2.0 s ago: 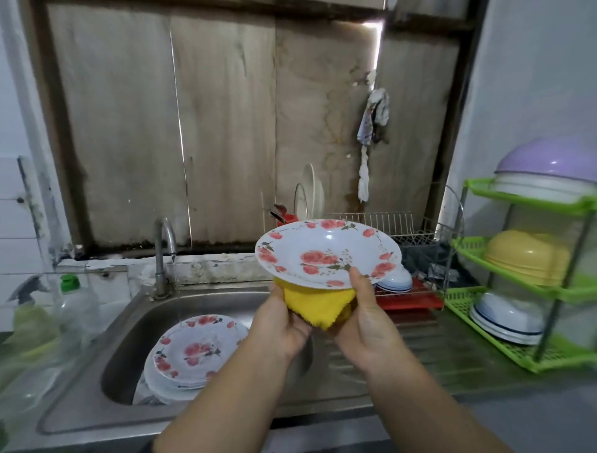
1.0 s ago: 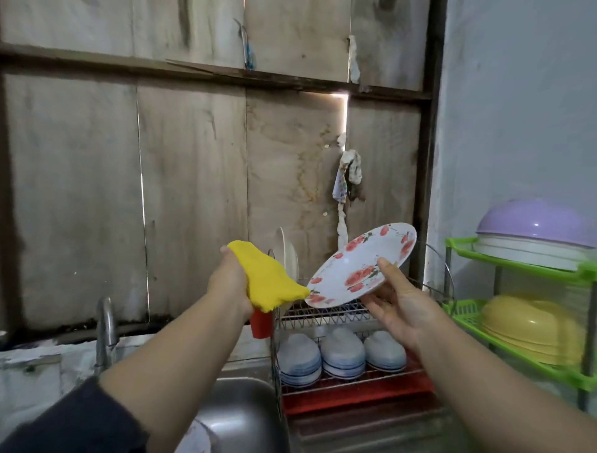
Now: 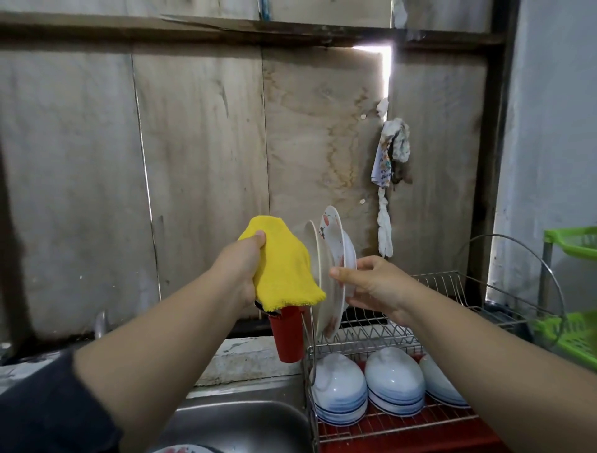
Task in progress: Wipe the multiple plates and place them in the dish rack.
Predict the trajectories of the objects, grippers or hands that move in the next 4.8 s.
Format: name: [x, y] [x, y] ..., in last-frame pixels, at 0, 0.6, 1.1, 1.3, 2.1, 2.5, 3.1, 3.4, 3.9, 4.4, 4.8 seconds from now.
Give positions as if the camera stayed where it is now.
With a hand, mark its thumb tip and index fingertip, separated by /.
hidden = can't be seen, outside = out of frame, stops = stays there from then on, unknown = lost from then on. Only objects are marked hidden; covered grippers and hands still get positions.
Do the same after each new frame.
yellow cloth: [281, 265] [279, 267] [281, 275] [292, 292] outside outside outside outside outside outside outside
left hand: [263, 231]/[253, 248] [261, 237]/[252, 252] [258, 242]/[255, 261] [266, 256]/[265, 275] [209, 446]/[191, 423] outside outside outside/[182, 445] outside/[110, 451] outside/[89, 452] outside/[129, 441]
right hand: [331, 270]/[342, 265] [321, 281]/[336, 277] [339, 273]/[346, 279] [337, 272]/[325, 293] outside/[225, 448] outside outside outside [245, 432]/[237, 421] [234, 437]/[231, 426] [247, 426]/[233, 409]

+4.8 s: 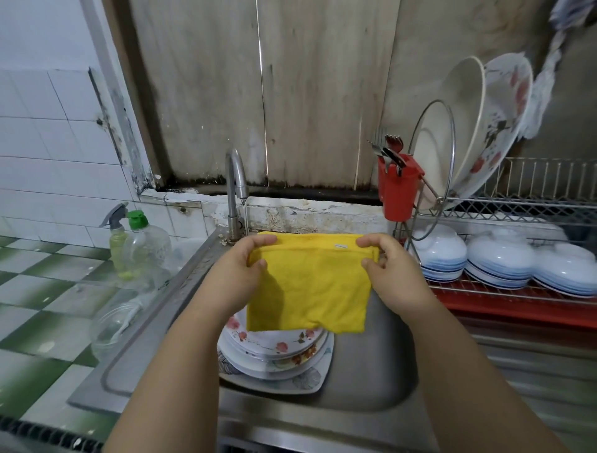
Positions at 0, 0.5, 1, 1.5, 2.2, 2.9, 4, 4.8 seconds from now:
yellow cloth: [311, 281] [308, 279] [304, 274] [298, 272] [318, 277] [298, 288] [279, 277] [281, 275]
left hand: [265, 255]/[280, 237] [262, 251]/[270, 246] [261, 235]/[260, 253] [251, 235]/[249, 242] [262, 272]/[283, 278] [288, 273]/[309, 277] [253, 269]/[276, 269] [255, 260]/[286, 263]
right hand: [365, 253]/[354, 238] [355, 253]/[352, 246] [359, 241]/[354, 247] [352, 233]/[350, 238] [320, 223]/[311, 228] [292, 228]/[293, 238] [301, 246]/[317, 262] [296, 250]/[288, 250]

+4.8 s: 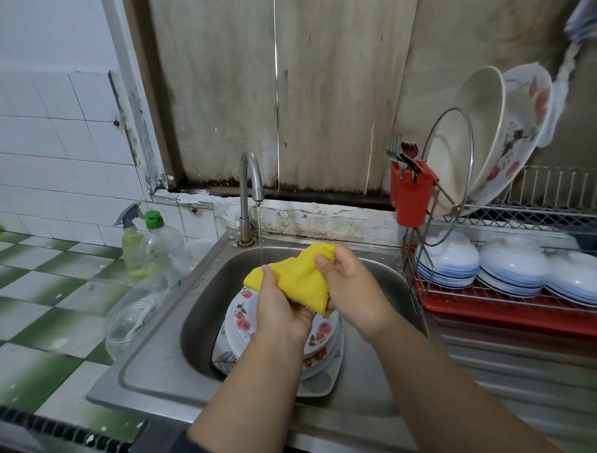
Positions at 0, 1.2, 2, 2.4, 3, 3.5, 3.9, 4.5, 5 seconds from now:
yellow cloth: [297, 277] [306, 284] [334, 277] [337, 279] [337, 258] [329, 235] [323, 240] [329, 243] [341, 266]
left hand: [271, 262]/[300, 265] [273, 270]/[295, 262] [310, 291]/[303, 265] [310, 284]/[310, 267] [304, 246]/[293, 238] [298, 206]/[302, 196] [293, 181]/[295, 173] [299, 205]/[290, 201] [306, 225]/[277, 201]
right hand: [313, 253]/[306, 253] [336, 276]/[323, 280] [367, 263]/[360, 266] [367, 251]/[354, 249] [367, 234]/[358, 234] [365, 211]/[363, 222] [369, 203]/[363, 203] [369, 198]/[370, 203] [369, 204]/[375, 215]

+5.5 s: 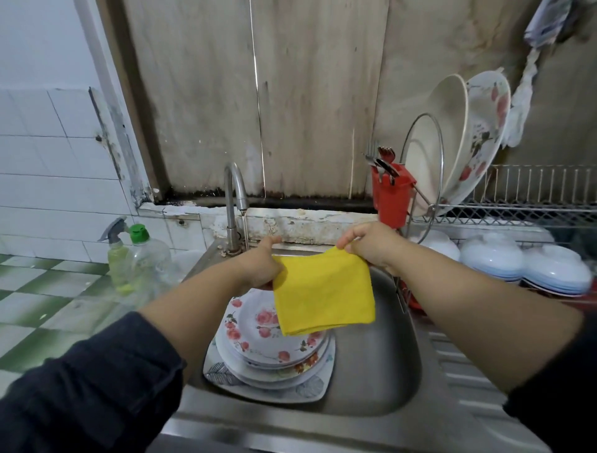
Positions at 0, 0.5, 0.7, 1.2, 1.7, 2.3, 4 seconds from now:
yellow cloth: [324, 291] [322, 287] [324, 285] [320, 269] [298, 295] [326, 317] [306, 320]
white plate with red roses: [272, 324] [272, 324] [272, 324] [272, 324] [272, 324] [272, 324] [255, 311]
left hand: [280, 266]/[279, 235] [303, 274]/[294, 273] [299, 267]/[290, 270] [283, 245]/[281, 253] [306, 249]/[298, 259] [268, 303]/[272, 301] [235, 315]/[231, 307]
right hand: [345, 247]/[336, 247] [344, 272]/[341, 259] [344, 270]/[351, 268] [346, 244]/[347, 239] [315, 272]/[301, 297] [342, 291]/[316, 289] [327, 297]/[298, 293]

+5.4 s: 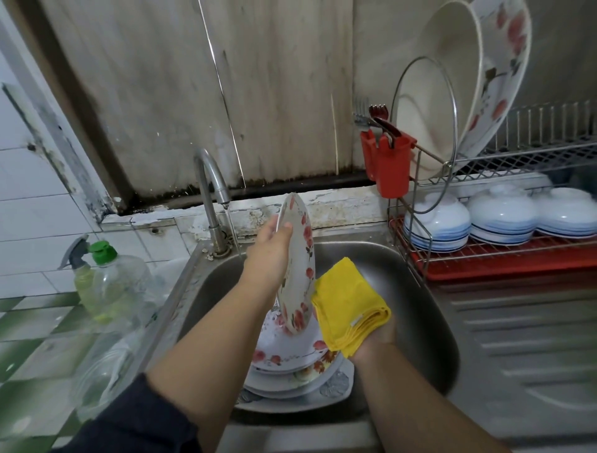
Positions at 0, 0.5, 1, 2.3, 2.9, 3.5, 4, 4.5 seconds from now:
yellow cloth: hidden [335, 283] [298, 308] [343, 295] [355, 292] [364, 278] [378, 276] [377, 272]
white plate with red roses: [297, 262] [302, 286] [327, 311] [325, 310] [334, 271] [355, 240] [365, 244] [369, 237]
left hand: [288, 217]/[282, 211] [268, 262]/[297, 261] [267, 294]/[300, 292] [268, 285]/[294, 286] [266, 242]/[295, 239] [339, 234]/[339, 231] [308, 212]/[337, 208] [309, 220]/[335, 221]

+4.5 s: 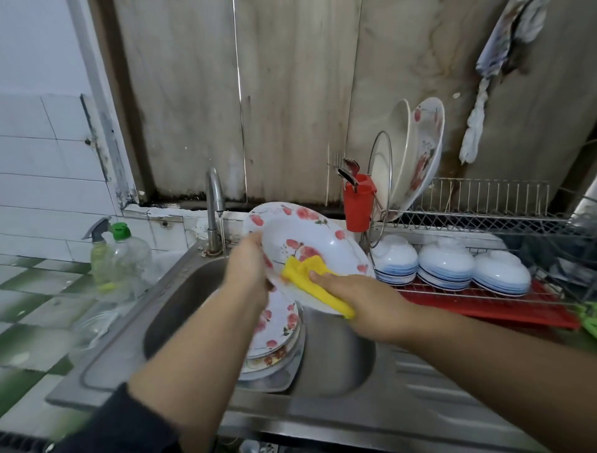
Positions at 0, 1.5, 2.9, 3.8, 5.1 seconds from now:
yellow cloth: [312, 282] [285, 265] [229, 262] [268, 242] hidden
white plate with red roses: [308, 254] [249, 299] [245, 302] [262, 290] hidden
left hand: [268, 233]/[287, 238] [196, 281]/[200, 282] [180, 240]/[220, 262] [228, 236]/[239, 254] unknown
right hand: [338, 305]/[306, 260] [276, 263]/[270, 237] [232, 284]/[213, 267] [255, 213]/[243, 202] unknown

